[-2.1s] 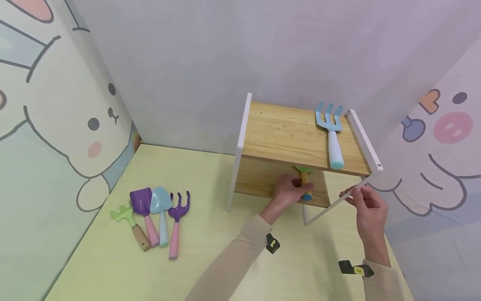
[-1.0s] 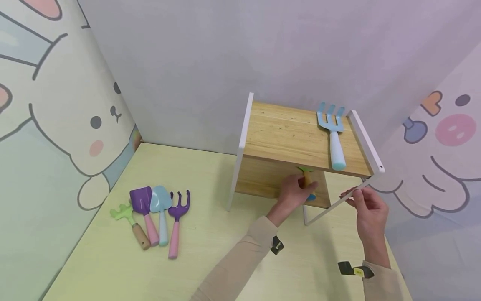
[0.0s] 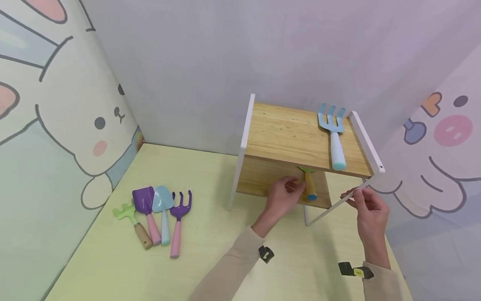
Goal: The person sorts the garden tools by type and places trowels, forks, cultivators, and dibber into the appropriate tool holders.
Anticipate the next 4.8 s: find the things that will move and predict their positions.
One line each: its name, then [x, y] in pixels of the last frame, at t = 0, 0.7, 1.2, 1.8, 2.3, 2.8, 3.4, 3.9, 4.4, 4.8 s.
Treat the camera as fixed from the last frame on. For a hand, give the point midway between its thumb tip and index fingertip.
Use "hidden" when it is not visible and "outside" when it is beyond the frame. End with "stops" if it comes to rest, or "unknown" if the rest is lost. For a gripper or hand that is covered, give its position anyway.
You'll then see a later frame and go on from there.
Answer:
left hand: [305, 185] [295, 192] [284, 198] [271, 207] [259, 213] [245, 216] [227, 218] [216, 220] [201, 222] [187, 224]

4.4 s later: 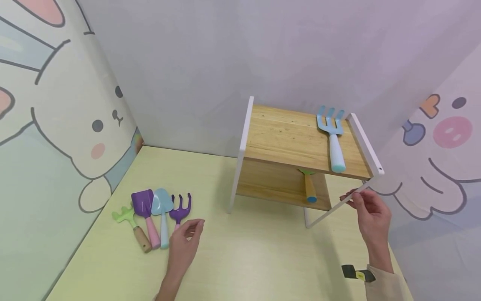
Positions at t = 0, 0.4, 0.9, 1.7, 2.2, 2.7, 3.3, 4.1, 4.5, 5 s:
purple cultivator with pink handle: [178, 223] [178, 223] [178, 223] [178, 224] [180, 224] [185, 224] [189, 222] [194, 216] [195, 212] [201, 208]
left hand: [201, 225] [187, 227] [178, 232] [173, 240] [176, 242] [181, 242] [186, 240] [191, 235] [193, 232] [197, 229]

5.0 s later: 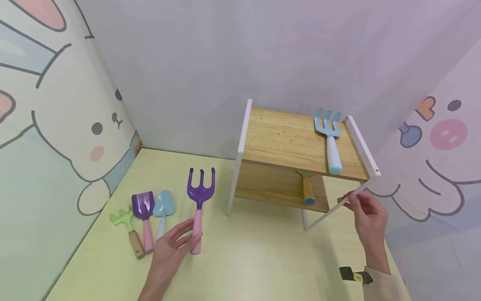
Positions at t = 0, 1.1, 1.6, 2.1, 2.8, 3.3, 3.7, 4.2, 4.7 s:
purple cultivator with pink handle: [199, 210] [213, 202] [230, 194] [249, 184] [266, 167] [276, 157] [284, 153] [287, 149] [293, 145]
left hand: [196, 231] [207, 226] [222, 220] [240, 212] [259, 195] [272, 181] [281, 171] [288, 161] [299, 157]

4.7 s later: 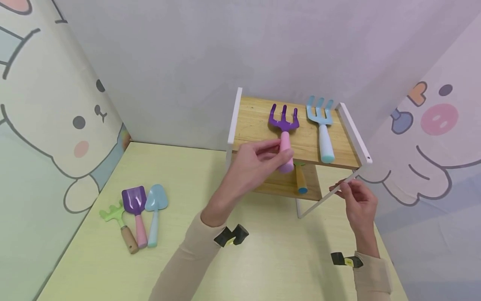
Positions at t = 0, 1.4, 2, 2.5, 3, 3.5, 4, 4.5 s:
purple cultivator with pink handle: [285, 135] [291, 125] stops
left hand: [290, 148] [302, 143] [294, 142] [282, 152] [270, 164] [251, 173] [237, 182] [225, 190]

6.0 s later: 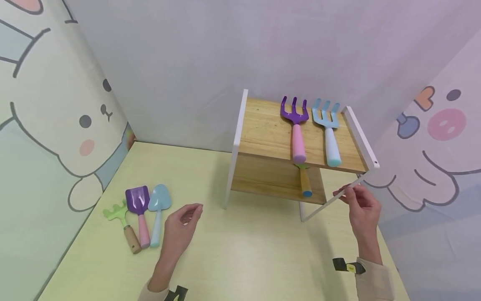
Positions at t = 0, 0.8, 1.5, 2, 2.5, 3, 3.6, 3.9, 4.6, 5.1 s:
light blue trowel: [159, 213] [159, 213] [159, 213] [159, 213] [159, 213] [161, 213] [165, 215] [170, 214] [176, 214] [182, 213]
left hand: [199, 210] [184, 216] [166, 218] [152, 223] [153, 229] [157, 229] [163, 229] [167, 231] [174, 233] [179, 232]

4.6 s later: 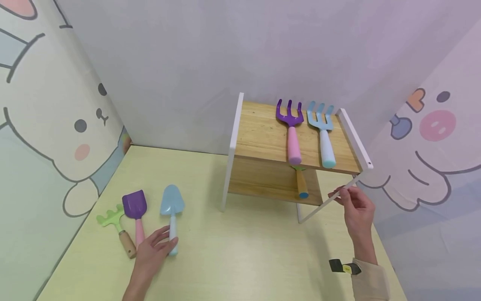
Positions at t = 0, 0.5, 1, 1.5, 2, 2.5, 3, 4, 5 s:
light blue trowel: [173, 217] [178, 216] [187, 216] [200, 219] [215, 223] [230, 219] [236, 211] [248, 193] [261, 178]
left hand: [171, 236] [176, 235] [184, 237] [195, 242] [210, 245] [224, 242] [231, 234] [245, 212] [261, 193]

